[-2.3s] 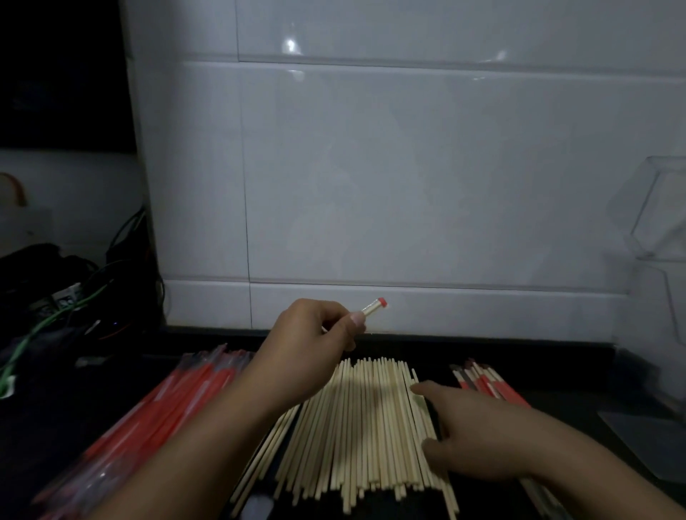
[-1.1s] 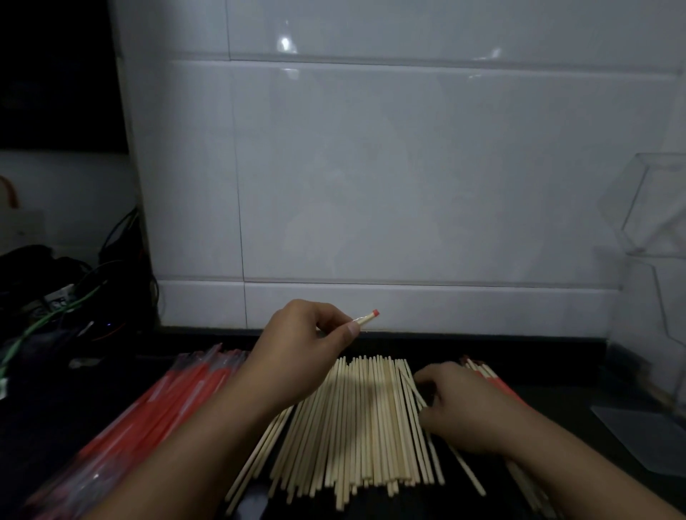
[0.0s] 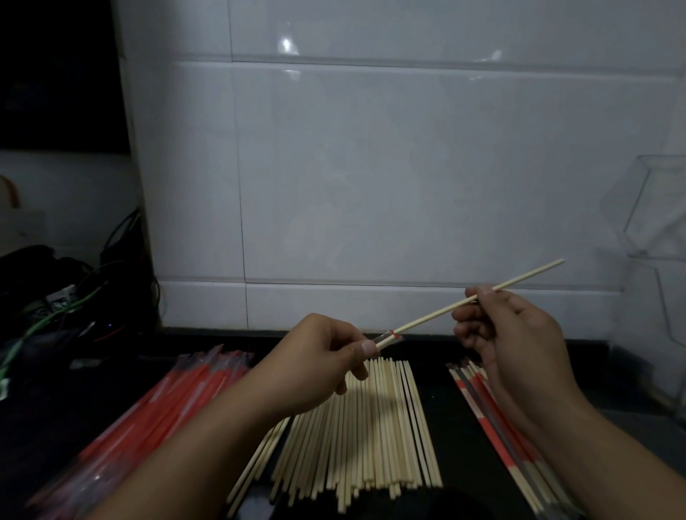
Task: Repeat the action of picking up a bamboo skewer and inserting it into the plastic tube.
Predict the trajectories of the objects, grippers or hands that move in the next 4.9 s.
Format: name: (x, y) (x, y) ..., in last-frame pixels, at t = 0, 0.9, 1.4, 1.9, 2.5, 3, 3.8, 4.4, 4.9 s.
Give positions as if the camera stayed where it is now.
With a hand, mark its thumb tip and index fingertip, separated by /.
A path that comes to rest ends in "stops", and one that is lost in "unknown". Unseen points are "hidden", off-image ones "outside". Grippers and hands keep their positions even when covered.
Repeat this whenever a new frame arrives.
red and clear plastic sleeve: (383, 341) (384, 339) (379, 338) (380, 338) (392, 349) (388, 349) (386, 338) (501, 427) (499, 432)
bamboo skewer: (477, 297) (455, 305) (410, 320) (382, 335) (401, 341) (389, 347) (388, 336) hidden hidden
left hand: (374, 339)/(381, 357) (374, 336)/(383, 353) (373, 334)/(378, 351) (375, 334)/(380, 351) (393, 351)/(396, 357) (388, 352)/(387, 364) (383, 343)/(386, 349) (296, 364)/(275, 370) (281, 371)/(260, 371)
right hand: (482, 289)/(462, 295) (463, 296)/(442, 299) (471, 309)/(482, 263) (411, 346)/(411, 293) (422, 326)/(412, 336) (458, 301)/(447, 318) (422, 319)/(399, 327) (461, 387)/(469, 380) (431, 360)/(440, 366)

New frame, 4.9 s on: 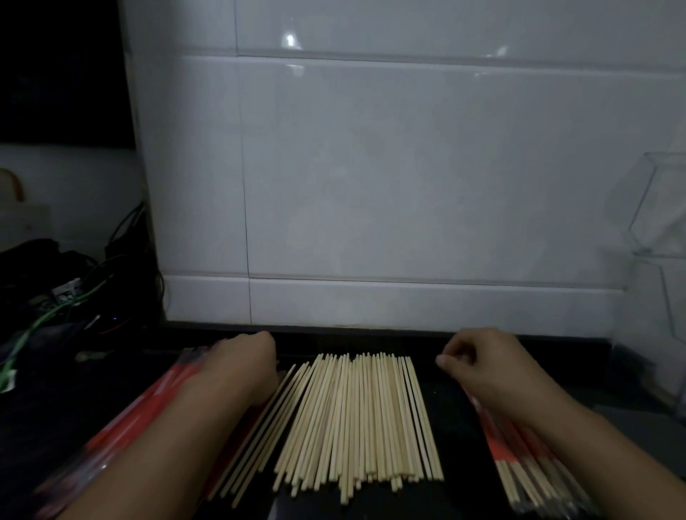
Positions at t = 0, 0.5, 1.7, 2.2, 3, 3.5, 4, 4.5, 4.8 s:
red and clear plastic sleeve: hidden hidden hidden (345, 295) (398, 339) (391, 333) (397, 336) (390, 331) (385, 320)
bamboo skewer: hidden (440, 417) (436, 406) (427, 321) (510, 276) (513, 275) (499, 281) (417, 316) (391, 316)
left hand: (284, 365)/(263, 365) (293, 366)/(266, 367) (279, 358)/(255, 362) (336, 301)/(349, 311) (389, 345)/(394, 352) (386, 338)/(391, 350) (390, 342)/(397, 351) (388, 335)/(393, 343) (378, 324)/(387, 331)
right hand: (433, 356)/(442, 361) (424, 409)/(426, 415) (422, 395)/(405, 365) (442, 334)/(422, 310) (525, 264)/(503, 265) (527, 264)/(508, 264) (506, 273)/(483, 276) (465, 298)/(496, 236) (422, 340)/(417, 270)

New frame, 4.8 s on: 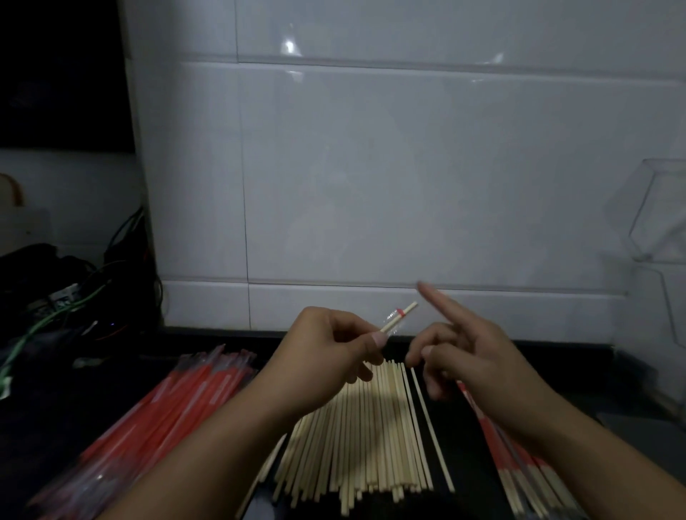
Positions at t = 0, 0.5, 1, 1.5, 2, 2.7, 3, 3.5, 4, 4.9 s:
red and clear plastic sleeve: (386, 327) (313, 312) (330, 331) (393, 330) (394, 337) (395, 342) (395, 343) (398, 346) (388, 334) (396, 349)
bamboo skewer: (392, 323) (316, 296) (334, 315) (395, 329) (395, 337) (398, 343) (398, 343) (400, 348) (393, 333) (400, 349)
bamboo skewer: (431, 427) (436, 425) (440, 348) (521, 280) (512, 286) (510, 289) (515, 287) (506, 293) (400, 323) (400, 344)
left hand: (379, 331)/(388, 338) (319, 258)/(334, 251) (343, 280)/(354, 278) (390, 335)/(395, 340) (388, 342)/(393, 344) (388, 347)/(395, 352) (391, 350)/(395, 353) (392, 354)/(398, 356) (383, 336)/(387, 349) (397, 349)/(401, 353)
right hand: (423, 347)/(418, 276) (424, 436)/(392, 362) (449, 354)/(430, 353) (560, 262)/(542, 262) (553, 264)/(536, 265) (558, 261)/(535, 266) (564, 261)/(538, 266) (548, 265)/(524, 270) (472, 308)/(483, 252) (454, 307)/(441, 326)

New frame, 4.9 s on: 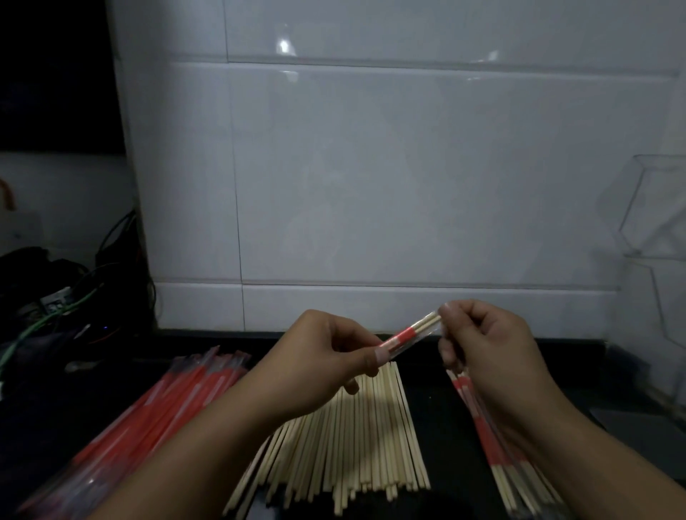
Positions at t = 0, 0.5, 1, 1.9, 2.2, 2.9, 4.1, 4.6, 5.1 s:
red and clear plastic sleeve: (388, 347) (389, 353) (399, 352) (486, 433) hidden hidden hidden hidden hidden
red and clear plastic sleeve: hidden hidden hidden hidden (279, 356) (355, 322) (372, 338) (374, 340) (378, 341)
bamboo skewer: hidden hidden hidden (413, 424) (413, 424) (449, 441) (475, 298) (474, 298) (421, 321)
left hand: (388, 348)/(393, 352) (388, 355)/(391, 361) (394, 352)/(398, 363) (272, 377)/(253, 376) (283, 352)/(261, 373) (357, 321)/(362, 335) (367, 335)/(369, 342) (369, 339)/(371, 346) (372, 339)/(377, 345)
right hand: (445, 305)/(432, 325) (464, 297)/(451, 312) (425, 314)/(405, 327) (445, 350)/(443, 355) (390, 406)/(385, 382) (431, 434)/(413, 372) (486, 284)/(459, 297) (484, 285)/(456, 297) (419, 318)/(406, 302)

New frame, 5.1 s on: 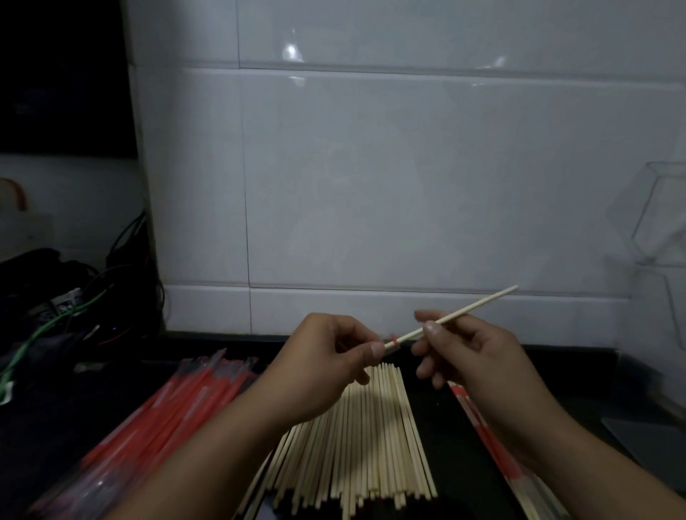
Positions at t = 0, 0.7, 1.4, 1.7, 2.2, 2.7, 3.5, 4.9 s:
red and clear plastic sleeve: (387, 346) (374, 334) (369, 332) (371, 334) (372, 338) (384, 347) (390, 357) (387, 354)
bamboo skewer: (431, 327) (380, 335) (373, 332) (373, 335) (374, 338) (385, 347) (390, 359) hidden
bamboo skewer: hidden hidden (418, 431) (439, 433) (438, 430) (487, 302) (476, 307) (390, 351)
left hand: (381, 344)/(386, 351) (376, 333)/(380, 341) (366, 331)/(371, 338) (369, 331)/(372, 339) (374, 333)/(373, 344) (377, 347)/(379, 356) (383, 358)/(387, 365) (384, 349)/(387, 357)
right hand: (428, 324)/(416, 308) (396, 368)/(379, 311) (403, 401)/(406, 370) (418, 414)/(423, 417) (419, 413)/(436, 418) (479, 304)/(473, 310) (468, 313)/(459, 315) (388, 381)/(372, 327)

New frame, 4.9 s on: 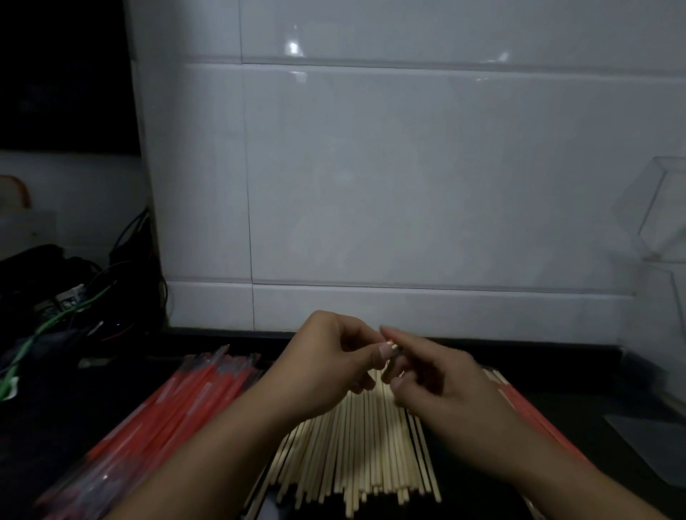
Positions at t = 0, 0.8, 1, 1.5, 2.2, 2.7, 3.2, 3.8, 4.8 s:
red and clear plastic sleeve: (390, 350) (389, 368) (389, 368) (380, 373) (516, 438) (513, 437) hidden hidden hidden
bamboo skewer: (393, 347) (388, 366) (388, 366) (378, 372) hidden hidden hidden hidden hidden
red and clear plastic sleeve: hidden (284, 449) (284, 449) (284, 449) (284, 449) (284, 449) (280, 429) (323, 372) (365, 318)
bamboo skewer: hidden hidden hidden hidden (420, 432) (420, 432) (420, 432) (440, 430) (462, 437)
left hand: (388, 345)/(391, 353) (403, 358)/(408, 359) (404, 360)/(409, 359) (398, 341)/(392, 310) (301, 377)/(277, 377) (299, 381)/(285, 387) (304, 365)/(280, 382) (347, 308)/(370, 318) (354, 314)/(361, 319)
right hand: (392, 377)/(375, 323) (466, 301)/(450, 316) (465, 302)/(446, 316) (424, 319)/(400, 333) (468, 401)/(481, 400) (492, 390)/(490, 391) (409, 397)/(413, 391) (426, 399)/(442, 414) (428, 409)/(449, 410)

